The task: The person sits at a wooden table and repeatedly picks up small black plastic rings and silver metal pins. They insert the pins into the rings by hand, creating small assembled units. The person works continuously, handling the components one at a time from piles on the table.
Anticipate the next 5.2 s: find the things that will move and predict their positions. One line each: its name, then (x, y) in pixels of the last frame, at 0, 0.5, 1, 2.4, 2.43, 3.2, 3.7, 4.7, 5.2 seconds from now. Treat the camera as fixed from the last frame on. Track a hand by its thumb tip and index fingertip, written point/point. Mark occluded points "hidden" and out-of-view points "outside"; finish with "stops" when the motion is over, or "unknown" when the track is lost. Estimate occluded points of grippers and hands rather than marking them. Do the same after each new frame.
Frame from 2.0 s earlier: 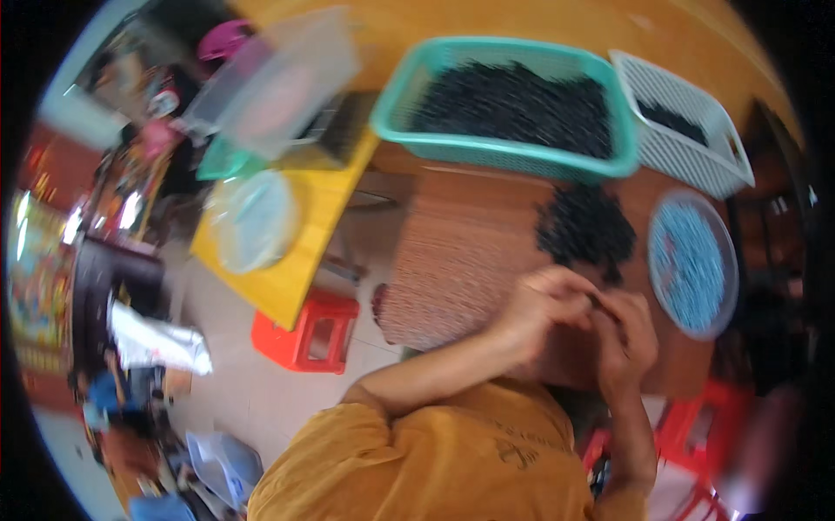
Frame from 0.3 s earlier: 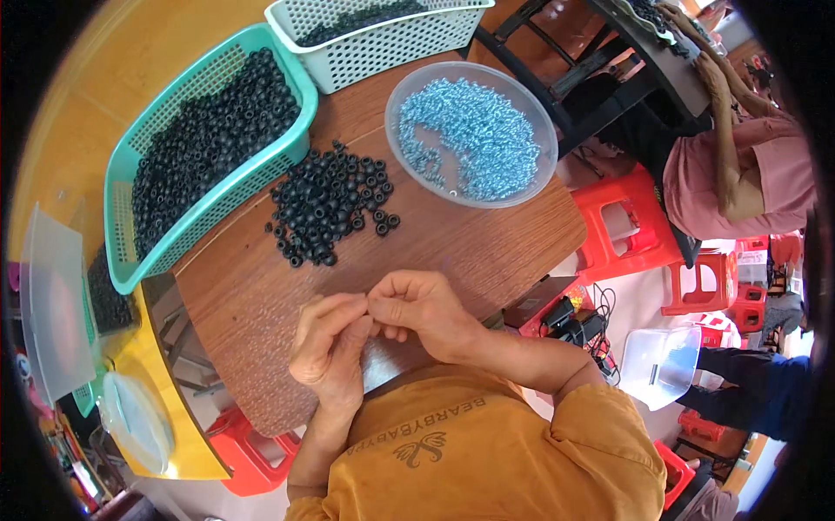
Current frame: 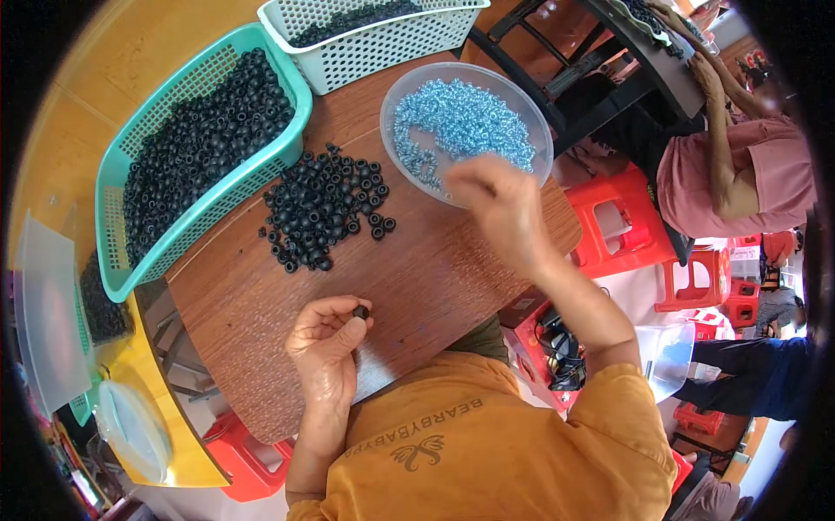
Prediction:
black plastic ring: (361, 313) (366, 313) (369, 316) (368, 312) (368, 312) (369, 300) (374, 291) (352, 307) (330, 305)
small silver-blue pin: hidden hidden hidden hidden hidden (451, 142) (377, 290) (353, 307) (332, 304)
left hand: (365, 319)/(349, 302) (368, 323)/(353, 302) (371, 324)/(356, 304) (367, 321)/(356, 302) (367, 321)/(356, 302) (365, 304)/(357, 288) (371, 300)/(361, 282) (347, 311)/(343, 297) unknown
right hand: (452, 194)/(451, 186) (478, 149)/(468, 142) (458, 153)/(452, 140) (449, 151)/(433, 137) (449, 150)/(434, 136) (459, 142)/(461, 138) (388, 287)/(381, 278) (377, 236)/(371, 220) (338, 265)/(317, 254)

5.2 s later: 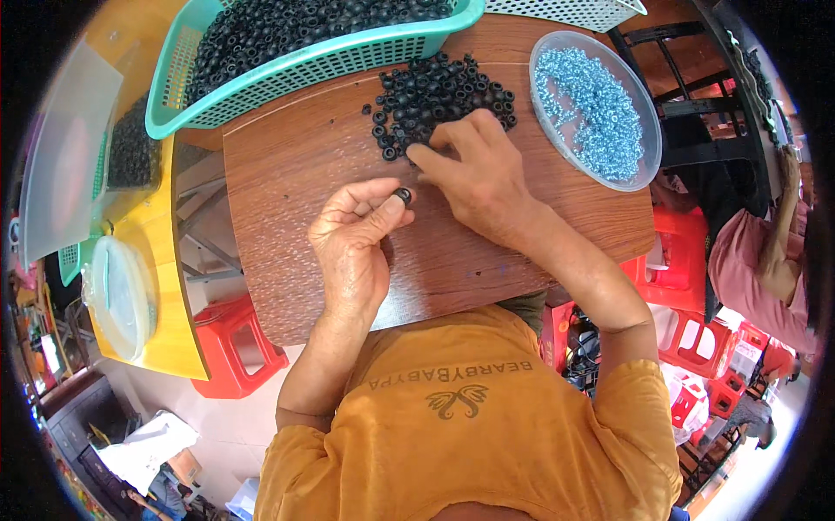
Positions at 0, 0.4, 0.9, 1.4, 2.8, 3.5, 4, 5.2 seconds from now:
black plastic ring: (420, 209) (401, 201) (401, 200) (420, 203) (445, 206) (444, 205) (444, 201) (517, 176)
small black plastic insert: hidden (424, 164) (428, 179) (433, 198) (453, 205) (451, 203) hidden hidden
small silver-blue pin: (422, 209) (404, 201) (404, 199) hidden hidden hidden hidden hidden
right hand: (441, 172)/(427, 151) (468, 179)/(461, 161) (439, 178)/(438, 176) (441, 206)/(436, 190) (463, 210)/(466, 201) (463, 211)/(468, 199) (456, 220)/(465, 191) (514, 191)/(530, 165)

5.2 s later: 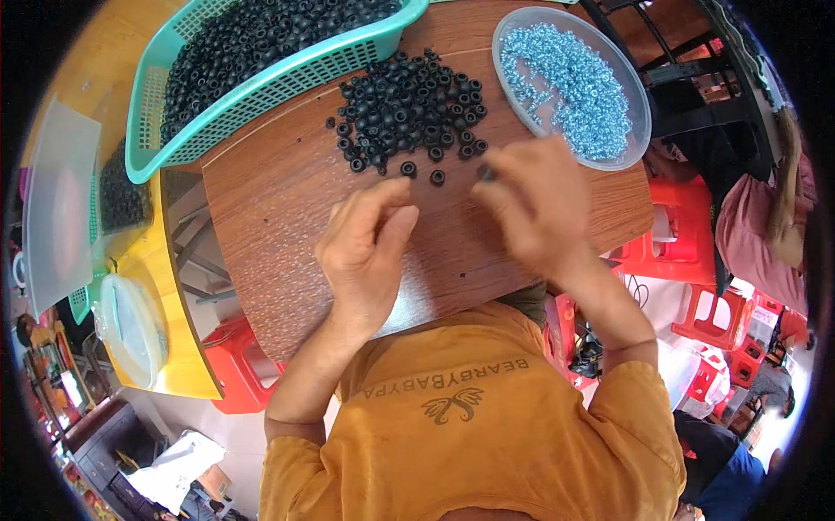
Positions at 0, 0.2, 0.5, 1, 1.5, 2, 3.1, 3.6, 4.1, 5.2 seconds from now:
black plastic ring: (487, 173) (577, 49) outside hidden hidden hidden hidden hidden hidden hidden
black plastic ring: (437, 177) (436, 180) (435, 183) (434, 190) (438, 208) (443, 209) (442, 209) (445, 218) (430, 224) (365, 209)
small silver-blue pin: hidden hidden hidden hidden hidden hidden hidden (454, 219) hidden (366, 207)
left hand: (420, 219)/(414, 195) (441, 204)/(452, 179) (439, 199)/(447, 184) (426, 187)/(422, 167) (431, 211)/(420, 182) (432, 218)/(430, 196) (435, 211)/(434, 195) (437, 225)/(431, 209) (430, 229)/(425, 219) (359, 216)/(353, 202)
right hand: (487, 189)/(498, 160) (575, 66)/(587, 42) outside (506, 90)/(498, 73) (456, 218)/(455, 201) (460, 232)/(458, 213) (555, 114)/(552, 103) (463, 226)/(461, 204) (451, 257)/(444, 215) (402, 214)/(405, 214)

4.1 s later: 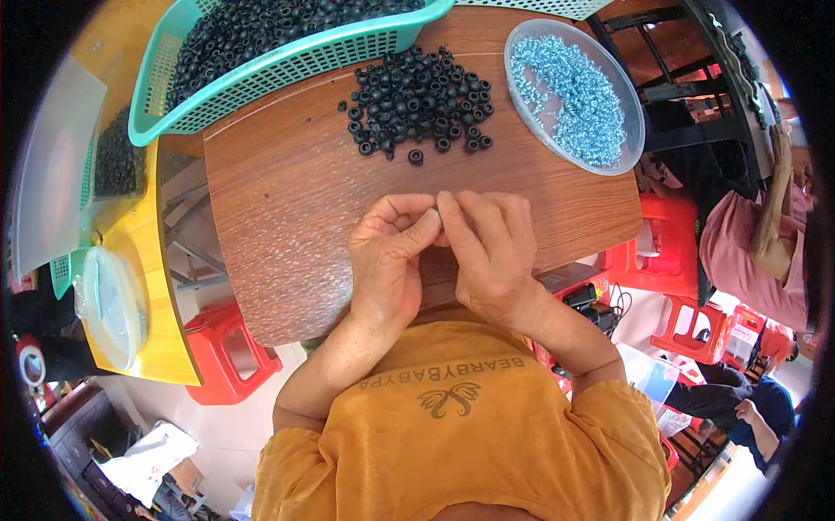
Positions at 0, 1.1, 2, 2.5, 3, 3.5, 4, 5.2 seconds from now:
black plastic ring: (436, 208) (373, 189) (429, 200) (429, 205) (429, 207) (433, 210) (444, 189) hidden
black plastic ring: (416, 158) (416, 158) (416, 158) (416, 158) (416, 158) (416, 158) (416, 158) (412, 182)
small black plastic insert: hidden (396, 193) (424, 197) (441, 200) hidden hidden hidden hidden
small silver-blue pin: hidden (374, 186) (431, 198) hidden hidden hidden hidden hidden
left hand: (435, 213)/(431, 203) (367, 194)/(362, 181) (419, 206)/(413, 190) (424, 213)/(414, 197) (422, 213)/(415, 199) (420, 212)/(413, 201) (410, 197)/(406, 172) (400, 177)/(405, 166)
right hand: (453, 242)/(452, 200) (410, 197)/(413, 197) (447, 196)/(446, 177) (451, 209)/(447, 192) (445, 211)/(442, 194) (433, 220)/(442, 193) (449, 199)/(458, 172) (486, 150)/(486, 133)

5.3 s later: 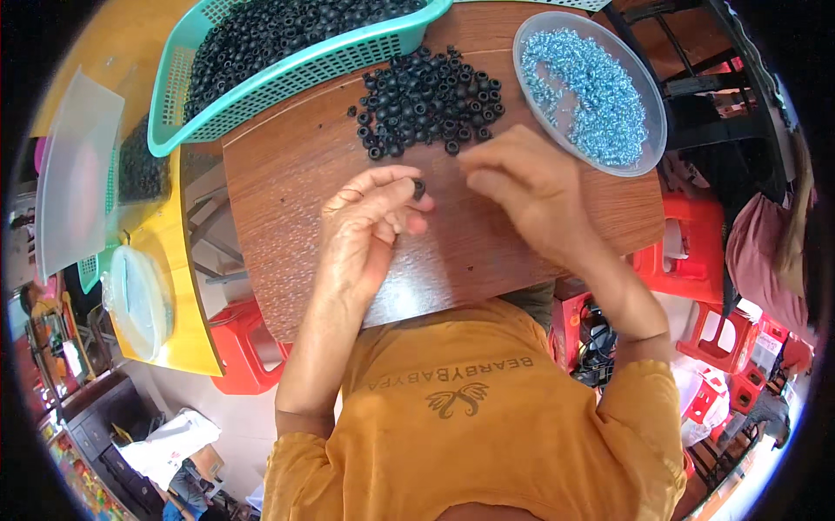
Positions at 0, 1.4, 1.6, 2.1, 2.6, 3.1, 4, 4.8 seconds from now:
black plastic ring: (417, 189) (406, 215) (403, 213) (397, 202) (395, 194) (411, 199) (424, 215) (391, 180)
small black plastic insert: hidden hidden hidden (427, 212) (396, 236) hidden hidden hidden
small silver-blue pin: hidden hidden hidden hidden hidden hidden (434, 214) (394, 178)
left hand: (404, 186)/(410, 172) (407, 224)/(393, 207) (406, 223)/(390, 207) (394, 211)/(384, 189) (379, 197)/(389, 181) (394, 203)/(401, 187) (423, 219)/(413, 203) (381, 186)/(386, 173)
right hand: (477, 181)/(476, 161) (424, 222)/(428, 209) (427, 220)/(431, 206) (432, 221)/(439, 207) (465, 223)/(455, 206) (568, 115)/(566, 106) (444, 219)/(450, 221) (426, 230)/(416, 220)

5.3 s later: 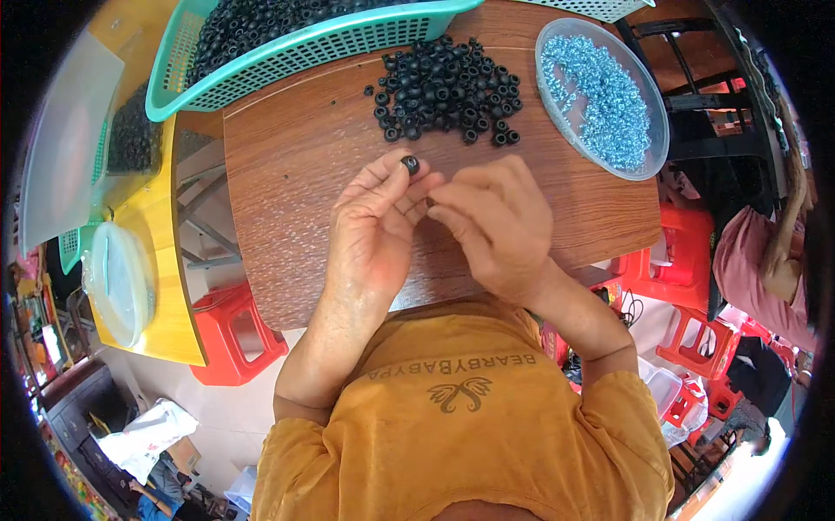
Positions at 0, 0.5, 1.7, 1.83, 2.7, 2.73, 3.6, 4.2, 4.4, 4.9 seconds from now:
black plastic ring: (410, 164) (430, 187) (437, 191) (437, 189) (440, 185) (439, 185) (452, 194) outside hidden hidden
black plastic ring: (470, 135) (470, 135) (470, 135) (470, 135) (470, 135) (470, 135) (470, 135) (463, 156) (461, 164) (455, 183)
small silver-blue pin: (412, 163) (434, 187) hidden hidden hidden hidden hidden hidden hidden hidden
left hand: (396, 169)/(404, 156) (423, 192)/(424, 175) (428, 193)/(428, 177) (428, 192)/(429, 176) (430, 190)/(429, 177) (429, 190)/(427, 177) (441, 204)/(437, 187) (470, 170)/(484, 148) (465, 164)/(479, 146) (440, 176)/(439, 162)
right hand: (449, 211)/(447, 197) (461, 199)/(457, 181) (461, 200)/(460, 183) (461, 201)/(460, 184) (455, 198)/(462, 172) (454, 200)/(461, 172) (457, 204)/(469, 186) outside outside (492, 190)/(495, 170)

